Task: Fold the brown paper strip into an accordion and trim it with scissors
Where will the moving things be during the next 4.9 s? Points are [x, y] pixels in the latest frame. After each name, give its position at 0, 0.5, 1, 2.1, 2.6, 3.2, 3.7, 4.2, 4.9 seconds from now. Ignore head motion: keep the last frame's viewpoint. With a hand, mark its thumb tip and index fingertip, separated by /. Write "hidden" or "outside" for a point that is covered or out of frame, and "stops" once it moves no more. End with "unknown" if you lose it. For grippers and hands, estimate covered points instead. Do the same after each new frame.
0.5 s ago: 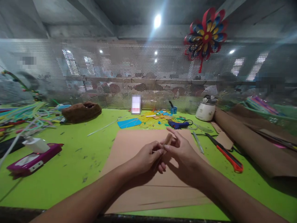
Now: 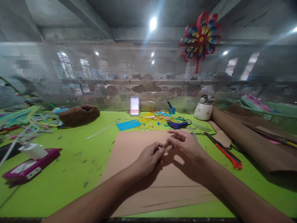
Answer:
left hand: [166, 149]/[167, 152] [167, 151]/[167, 156] [168, 152]/[168, 154] [166, 156]/[169, 150] [168, 155]/[170, 151] [168, 156]/[170, 152] [169, 159]/[170, 156] [167, 155]/[170, 157] [166, 153]/[171, 153]
right hand: [169, 141]/[167, 134] [169, 145]/[169, 146] [166, 147]/[165, 137] [167, 148]/[168, 144] [167, 149]/[169, 144] [168, 151]/[168, 139] [167, 149]/[169, 142] [167, 149]/[169, 147] [168, 149]/[167, 139]

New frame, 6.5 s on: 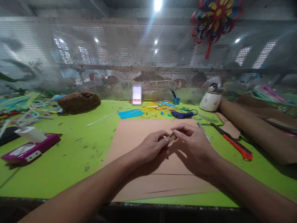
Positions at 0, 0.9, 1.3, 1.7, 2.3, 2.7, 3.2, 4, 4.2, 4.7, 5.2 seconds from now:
folded brown paper strip: [170, 138] [172, 142] [172, 139] [174, 139] [173, 137] [174, 138] [171, 134] [167, 142] [164, 141] [165, 117] [160, 122]
left hand: [173, 138]/[172, 144] [174, 142]/[173, 148] [174, 143]/[171, 149] [176, 146]/[176, 150] [174, 140]/[174, 145] [174, 142]/[175, 146] [171, 138]/[170, 143] [167, 140]/[170, 148] [163, 129]/[174, 144] [160, 126]/[168, 119] [165, 124]/[166, 124]
right hand: [174, 132]/[172, 132] [174, 131]/[174, 132] [175, 129]/[176, 131] [177, 126]/[177, 127] [171, 133]/[175, 116] [178, 125]/[177, 121] [180, 124]/[175, 119] [180, 143]/[174, 136] [180, 137]/[176, 136] [183, 122]/[181, 122] [172, 130]/[170, 131]

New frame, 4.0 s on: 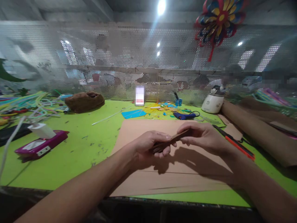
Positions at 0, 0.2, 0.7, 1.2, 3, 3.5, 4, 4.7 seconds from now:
folded brown paper strip: [171, 141] [168, 140] [170, 117] [164, 121] [162, 125] [163, 127] [164, 124] [161, 123]
scissors with red and yellow handles: [287, 131] [287, 131] [287, 131] [287, 131] outside outside [296, 119] [204, 144]
left hand: [171, 138]/[174, 146] [167, 128]/[177, 143] [165, 124]/[172, 119] [169, 123]/[169, 124] [165, 126]/[164, 129] [166, 127]/[165, 130] [168, 127]/[167, 128] [164, 125]/[163, 126]
right hand: [183, 141]/[178, 135] [183, 136]/[180, 135] [187, 122]/[184, 122] [176, 129]/[174, 130] outside outside [261, 139]/[251, 126] [204, 150]/[202, 145]

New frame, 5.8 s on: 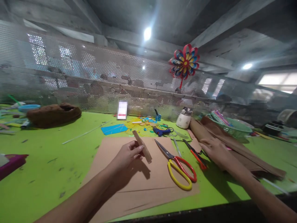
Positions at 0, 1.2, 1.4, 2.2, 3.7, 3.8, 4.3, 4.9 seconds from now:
folded brown paper strip: [142, 146] [132, 136] [132, 137] [132, 137] [131, 137] [133, 139] [135, 141] [137, 144]
scissors with red and yellow handles: [173, 161] [166, 162] [164, 163] [165, 161] hidden [164, 161] stops
left hand: [144, 147]/[144, 148] [132, 137]/[134, 133] [132, 136]/[135, 134] [134, 138]/[137, 137] [134, 138]/[134, 133] [134, 139]/[135, 135] [136, 141]/[136, 138] [137, 143]/[132, 131]
right hand: [201, 143]/[199, 143] [167, 174]/[162, 161] [164, 177]/[160, 163] [166, 176]/[162, 160] unknown

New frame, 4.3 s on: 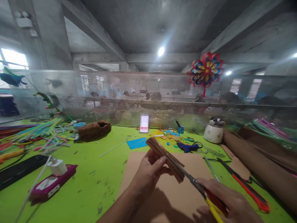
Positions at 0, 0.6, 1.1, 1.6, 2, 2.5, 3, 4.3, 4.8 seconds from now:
folded brown paper strip: [165, 159] [167, 162] [170, 166] [171, 168] [174, 170] [174, 171] [177, 174] stops
scissors with red and yellow handles: [199, 186] [198, 187] [198, 189] [198, 189] [197, 189] [197, 190] [194, 186] [192, 184] [191, 183]
left hand: [167, 159]/[166, 155] [169, 161]/[160, 147] [173, 167]/[165, 155] [173, 169]/[168, 156] [175, 171]/[169, 157] [175, 173]/[170, 161] [178, 176]/[172, 163] stops
right hand: [201, 205]/[195, 184] [201, 205]/[195, 183] [199, 208]/[193, 185] [200, 207]/[195, 183] [197, 205]/[194, 182] [197, 207]/[194, 184] [198, 200]/[191, 180] [195, 199]/[188, 176] [193, 202]/[187, 179]

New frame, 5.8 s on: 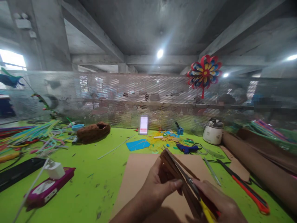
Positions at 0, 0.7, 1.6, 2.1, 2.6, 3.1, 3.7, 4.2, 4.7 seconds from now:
folded brown paper strip: [181, 181] [177, 179] [174, 181] [176, 174] [177, 173] [177, 168] [177, 170] [178, 172] [176, 173]
scissors with red and yellow handles: [194, 188] [200, 177] [221, 186] stops
left hand: [183, 185]/[176, 169] [177, 179]/[173, 164] [172, 180]/[182, 177] [177, 170]/[178, 174] [180, 174]/[185, 177] [179, 172]/[182, 178] [177, 175]/[181, 180] unknown
right hand: [194, 204]/[188, 183] [205, 187]/[196, 174] [178, 166]/[172, 166] [179, 162]/[180, 167] [181, 165]/[177, 160] [183, 167]/[177, 163] [182, 167]/[176, 160] [181, 169]/[178, 166] [178, 174]/[174, 167]

